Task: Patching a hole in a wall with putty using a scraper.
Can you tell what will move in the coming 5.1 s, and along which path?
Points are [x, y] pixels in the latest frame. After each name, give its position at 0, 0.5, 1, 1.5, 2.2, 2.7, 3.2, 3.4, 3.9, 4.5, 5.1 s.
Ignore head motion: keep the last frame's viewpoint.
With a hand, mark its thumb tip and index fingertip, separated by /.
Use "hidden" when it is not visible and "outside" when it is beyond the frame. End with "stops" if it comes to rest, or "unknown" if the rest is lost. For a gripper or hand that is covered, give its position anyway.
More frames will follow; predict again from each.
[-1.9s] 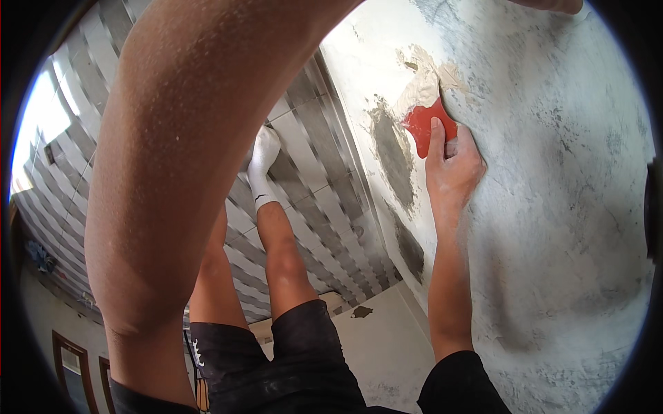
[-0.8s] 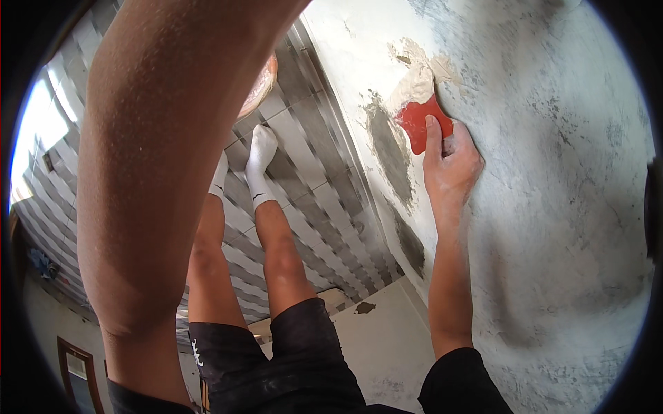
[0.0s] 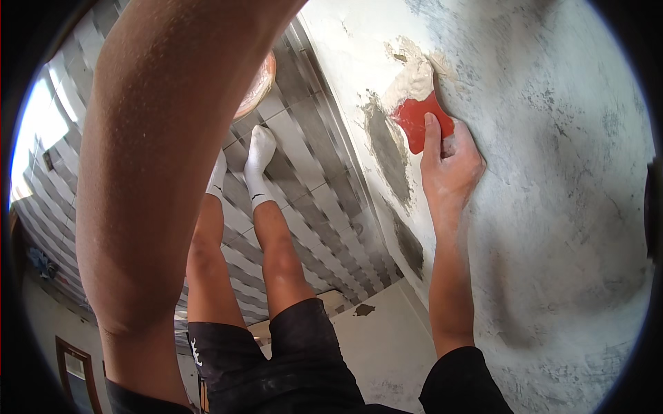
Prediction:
red putty scraper: [417, 102] [419, 109] [417, 121] [418, 113] [421, 108] [424, 121] [420, 110] [428, 130] [422, 122] [431, 125] [410, 175]
right hand: [434, 123]/[439, 134] [432, 126]/[438, 142] [431, 138]/[435, 147] [431, 131]/[437, 139] [435, 122]/[441, 142] [437, 140]/[439, 153] [431, 129]/[436, 139] [437, 142]/[441, 160] [438, 141]/[441, 156] [444, 142]/[447, 155] [424, 192]/[424, 197]

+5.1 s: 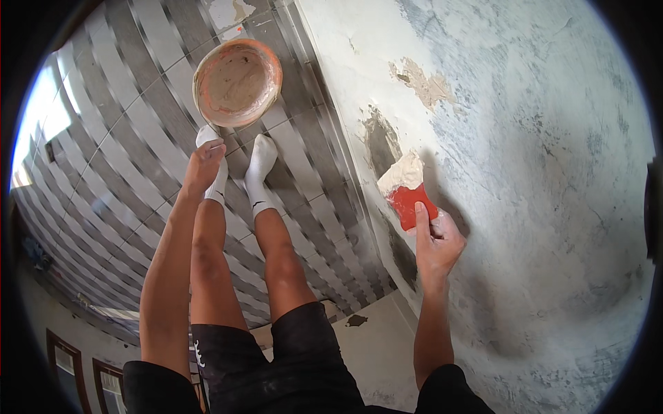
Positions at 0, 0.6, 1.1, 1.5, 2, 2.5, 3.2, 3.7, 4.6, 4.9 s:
red putty scraper: [407, 189] [339, 190] [327, 213] [294, 266] [293, 302] [305, 314] [356, 300] [346, 307] [362, 317] [376, 316]
orange bucket of putty: [237, 83] [238, 82] [245, 114] [258, 252] [300, 326] [333, 326] [367, 306] [371, 324] [380, 337] [389, 329]
left hand: [221, 147]/[219, 144] [207, 106]/[201, 111] [202, 143]/[200, 137] [180, 244]/[180, 230] [213, 308]/[211, 294] [248, 319]/[247, 308] [298, 302]/[294, 290] [334, 321]/[332, 314] [370, 332]/[370, 327] [381, 323]/[379, 319]
right hand: [419, 205]/[419, 210] [359, 206]/[358, 207] [358, 225]/[352, 226] [328, 262]/[322, 252] [293, 314]/[297, 304] [300, 328]/[300, 318] [339, 316]/[344, 311] [337, 320]/[339, 311] [351, 327]/[358, 319] [369, 325]/[370, 318]

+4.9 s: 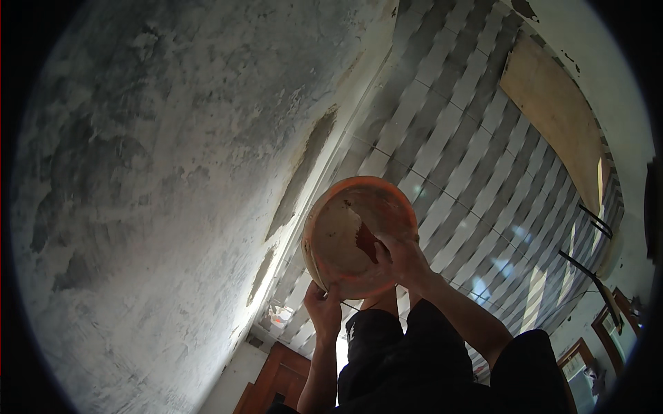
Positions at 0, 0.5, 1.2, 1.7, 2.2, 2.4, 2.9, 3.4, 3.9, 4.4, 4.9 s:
red putty scraper: [364, 235] [400, 176] [418, 155] [424, 122] [384, 64] [369, 54] [381, 51] [373, 48] [380, 73] [358, 89] [352, 84]
orange bucket of putty: [359, 237] [379, 177] [401, 157] [408, 150] [417, 102] stops
left hand: [334, 281]/[335, 277] [351, 207]/[348, 207] [375, 182]/[368, 171] [372, 173]/[365, 164] [342, 111]/[337, 108] [263, 45]/[268, 22] [291, 44]/[292, 30] [292, 43]/[295, 32] [291, 46]/[293, 35] [292, 44]/[291, 33] [293, 41]/[292, 32]
right hand: [377, 250]/[376, 235] [419, 183]/[416, 183] [430, 169]/[431, 164] [424, 136]/[426, 132] [385, 88]/[392, 74] [365, 80]/[377, 60] [366, 77]/[381, 61] [366, 72]/[378, 55] [390, 87]/[385, 83] [357, 101]/[357, 100] [355, 97]/[353, 92]

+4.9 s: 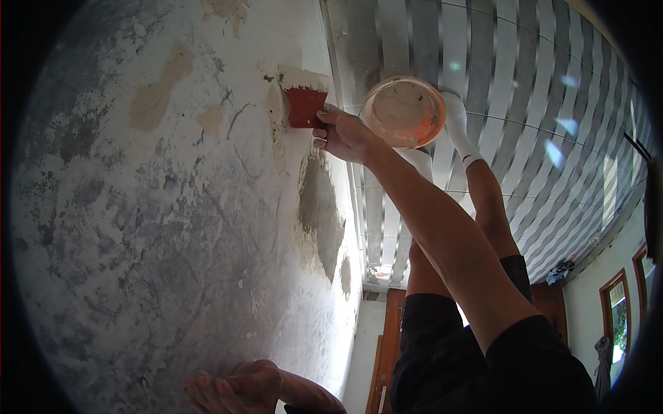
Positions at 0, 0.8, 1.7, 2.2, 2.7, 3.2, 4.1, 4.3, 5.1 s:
red putty scraper: [305, 97] [315, 94] [318, 92] [328, 78] [300, 74] [332, 84] [319, 78] [302, 71] [307, 80]
right hand: [320, 113]/[313, 107] [326, 111]/[319, 106] [326, 110]/[323, 106] [332, 95]/[335, 96] [307, 110]/[310, 92] [333, 109]/[335, 95] [326, 104]/[330, 88] [314, 102]/[317, 91] [318, 103]/[316, 94]

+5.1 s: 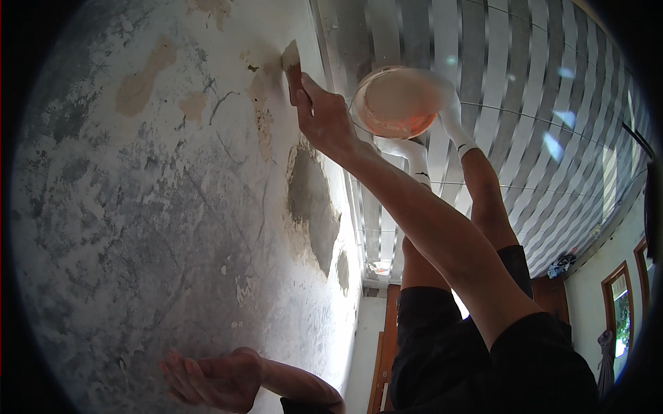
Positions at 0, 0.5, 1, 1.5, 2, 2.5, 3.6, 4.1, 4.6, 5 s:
red putty scraper: [292, 70] [297, 68] [311, 68] [298, 70] [319, 74] [327, 97] [276, 74] [294, 82] [278, 79] [285, 72]
right hand: [303, 92]/[302, 84] [303, 90]/[303, 87] [316, 86]/[316, 82] [306, 88]/[308, 84] [333, 93]/[330, 87] [350, 106]/[341, 114] [299, 71]/[303, 93] [311, 82]/[312, 103] [297, 79]/[303, 99] [305, 72]/[307, 91]

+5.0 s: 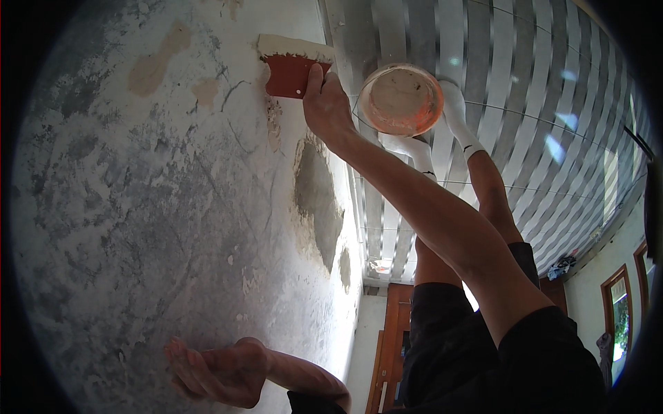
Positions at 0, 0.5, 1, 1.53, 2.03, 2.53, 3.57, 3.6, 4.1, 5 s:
red putty scraper: [293, 65] [295, 69] [312, 70] [298, 66] [295, 67] [289, 65] [282, 60] [283, 62] [284, 66] [417, 104]
right hand: [313, 65]/[314, 84] [323, 65]/[325, 82] [341, 67]/[339, 85] [325, 62]/[327, 80] [320, 64]/[322, 82] [316, 63]/[318, 82] [307, 63]/[310, 76] [309, 63]/[312, 78] [310, 67]/[312, 83] [421, 112]/[428, 100]

